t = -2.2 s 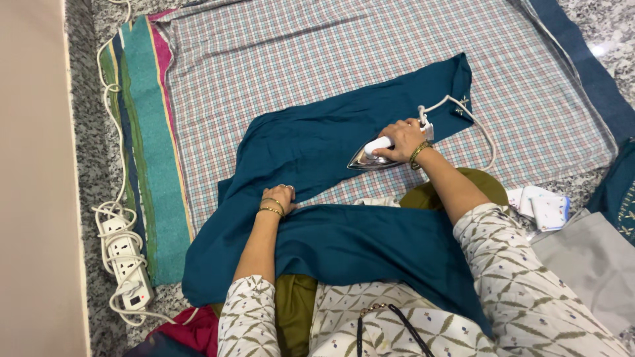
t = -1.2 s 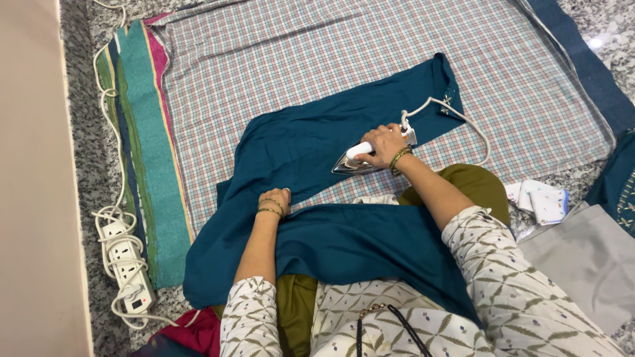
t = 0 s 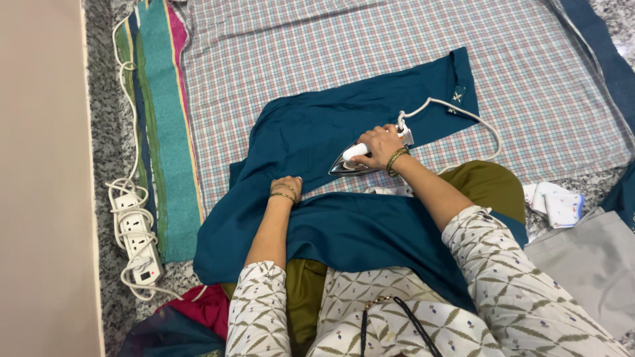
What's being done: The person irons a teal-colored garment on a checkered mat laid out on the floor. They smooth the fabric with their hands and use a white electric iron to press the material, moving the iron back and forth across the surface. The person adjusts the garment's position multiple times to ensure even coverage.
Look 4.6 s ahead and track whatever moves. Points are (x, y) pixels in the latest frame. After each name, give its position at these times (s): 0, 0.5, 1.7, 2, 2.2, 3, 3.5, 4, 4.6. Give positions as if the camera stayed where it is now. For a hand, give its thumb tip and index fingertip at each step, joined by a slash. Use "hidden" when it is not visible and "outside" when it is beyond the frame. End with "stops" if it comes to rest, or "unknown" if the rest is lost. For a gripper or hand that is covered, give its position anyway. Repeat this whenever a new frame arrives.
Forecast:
white electric iron: (369, 154) (366, 151) (349, 167) (332, 172) (324, 169) (325, 162) (323, 152) (337, 155) (332, 133)
teal trousers: (307, 161) (307, 156) (310, 163) (304, 159) (299, 151) (310, 143) stops
left hand: (296, 193)/(297, 185) (300, 193)/(301, 183) (303, 150)/(298, 151) (292, 146)/(289, 147) (285, 144)/(284, 146) (279, 146)/(277, 147) (281, 151)/(263, 134) (284, 150)/(266, 131) (305, 177)/(296, 174)
right hand: (352, 161)/(363, 146) (350, 160)/(358, 143) (330, 178)/(345, 163) (309, 180)/(324, 165) (304, 176)/(313, 161) (329, 160)/(309, 149) (324, 148)/(309, 134) (343, 151)/(325, 136) (333, 128)/(321, 113)

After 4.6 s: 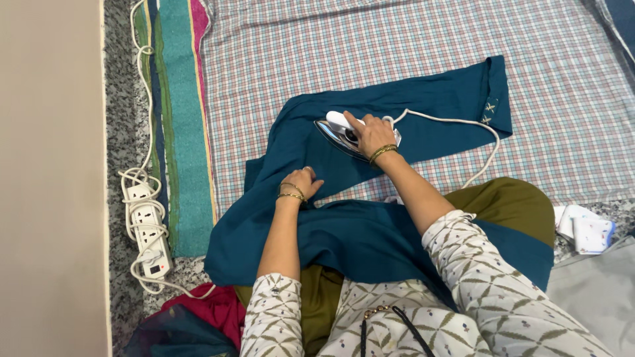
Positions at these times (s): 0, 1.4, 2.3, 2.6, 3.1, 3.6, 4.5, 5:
white electric iron: (355, 136) (389, 147) (404, 131) (431, 141) (449, 94) (458, 93) (516, 82) (514, 68)
left hand: (322, 181)/(312, 176) (343, 165)/(338, 165) (350, 166)/(345, 165) (365, 165)/(362, 144) (366, 171)/(364, 146) (363, 170)/(361, 146) stops
right hand: (357, 131)/(346, 114) (388, 148)/(381, 134) (398, 134)/(398, 118) (425, 143)/(424, 130) (442, 86)/(449, 75) (454, 89)/(458, 76) (523, 68)/(527, 70) (516, 42)/(524, 51)

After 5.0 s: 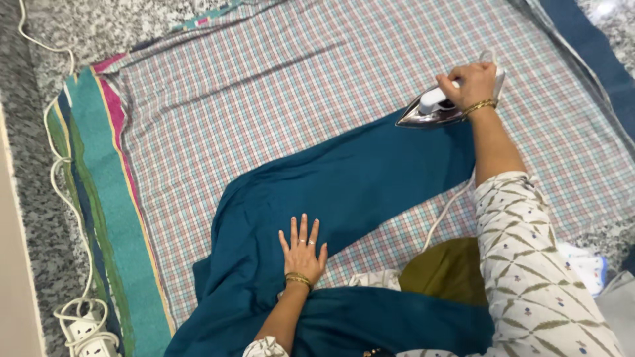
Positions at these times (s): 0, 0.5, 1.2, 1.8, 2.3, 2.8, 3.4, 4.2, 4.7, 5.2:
white electric iron: (447, 102) (420, 106) (414, 105) (410, 103) (427, 108) (444, 112) (409, 120) (425, 140) (368, 129) (348, 133)
left hand: (325, 244)/(316, 219) (320, 221)/(306, 201) unknown
right hand: (440, 79)/(452, 84) (400, 105)/(413, 92) (393, 107)/(409, 94) (389, 104)/(406, 89) unknown

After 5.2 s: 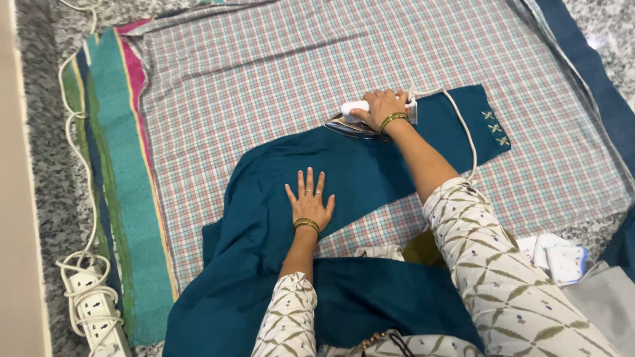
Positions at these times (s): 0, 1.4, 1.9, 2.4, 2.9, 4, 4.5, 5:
white electric iron: (370, 117) (395, 138) (384, 128) (384, 128) (382, 132) (355, 122) (357, 145) (349, 146)
right hand: (353, 112)/(367, 102) (393, 126)/(399, 101) (381, 114)/(391, 90) (380, 114)/(390, 90) (378, 119)/(388, 94) (353, 110)/(358, 84) (355, 135)/(360, 109) (346, 136)/(351, 110)

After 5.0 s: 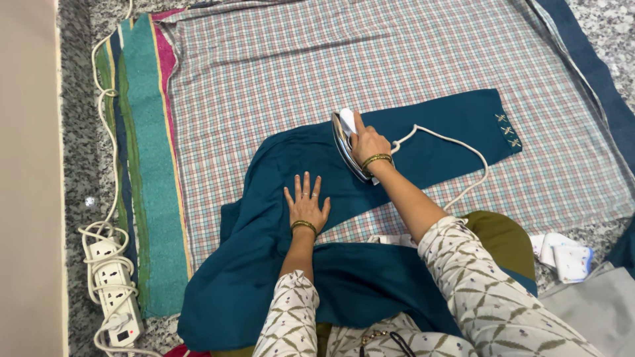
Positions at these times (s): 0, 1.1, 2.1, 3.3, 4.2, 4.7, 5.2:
white electric iron: (354, 146) (353, 161) (356, 170) (353, 189) (345, 179) (307, 151) (299, 150)
teal trousers: (312, 200) (312, 200) (312, 200) (312, 200) (284, 237) (279, 229) (281, 225)
left hand: (328, 198)/(318, 176) (319, 193)/(310, 178) (315, 193)/(299, 177) (291, 198)/(277, 180) (161, 173)/(147, 175) (144, 156)/(135, 157) (147, 152)/(145, 166)
right hand: (352, 135)/(358, 110) (351, 152)/(354, 126) (355, 163)/(356, 136) (355, 182)/(352, 156) (350, 172)/(342, 145) (313, 145)/(295, 124) (305, 146)/(286, 126)

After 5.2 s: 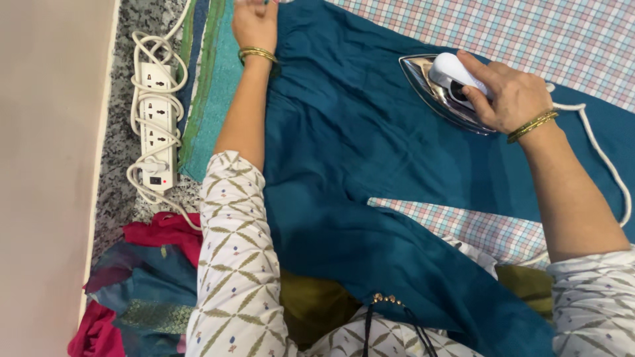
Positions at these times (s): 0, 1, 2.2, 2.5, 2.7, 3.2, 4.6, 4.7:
white electric iron: (460, 91) (484, 80) (417, 47) (395, 47) (385, 43) (413, 52) stops
teal trousers: (380, 162) (387, 162) (383, 162) (385, 157) (385, 157) (385, 157) (418, 166) (418, 165)
left hand: outside/(258, 13) (284, 23)/(285, 16) (275, 8)/(273, 2) (309, 32)/outside (370, 93)/(343, 39) (377, 131)/(366, 97) (381, 190)/(380, 165) (378, 181)/(380, 165)
right hand: (465, 89)/(462, 53) (496, 76)/(495, 41) (421, 42)/(411, 6) (397, 46)/(393, 12) (374, 40)/(375, 3) (418, 114)/(421, 77) (429, 220)/(429, 197) (429, 221)/(430, 198)

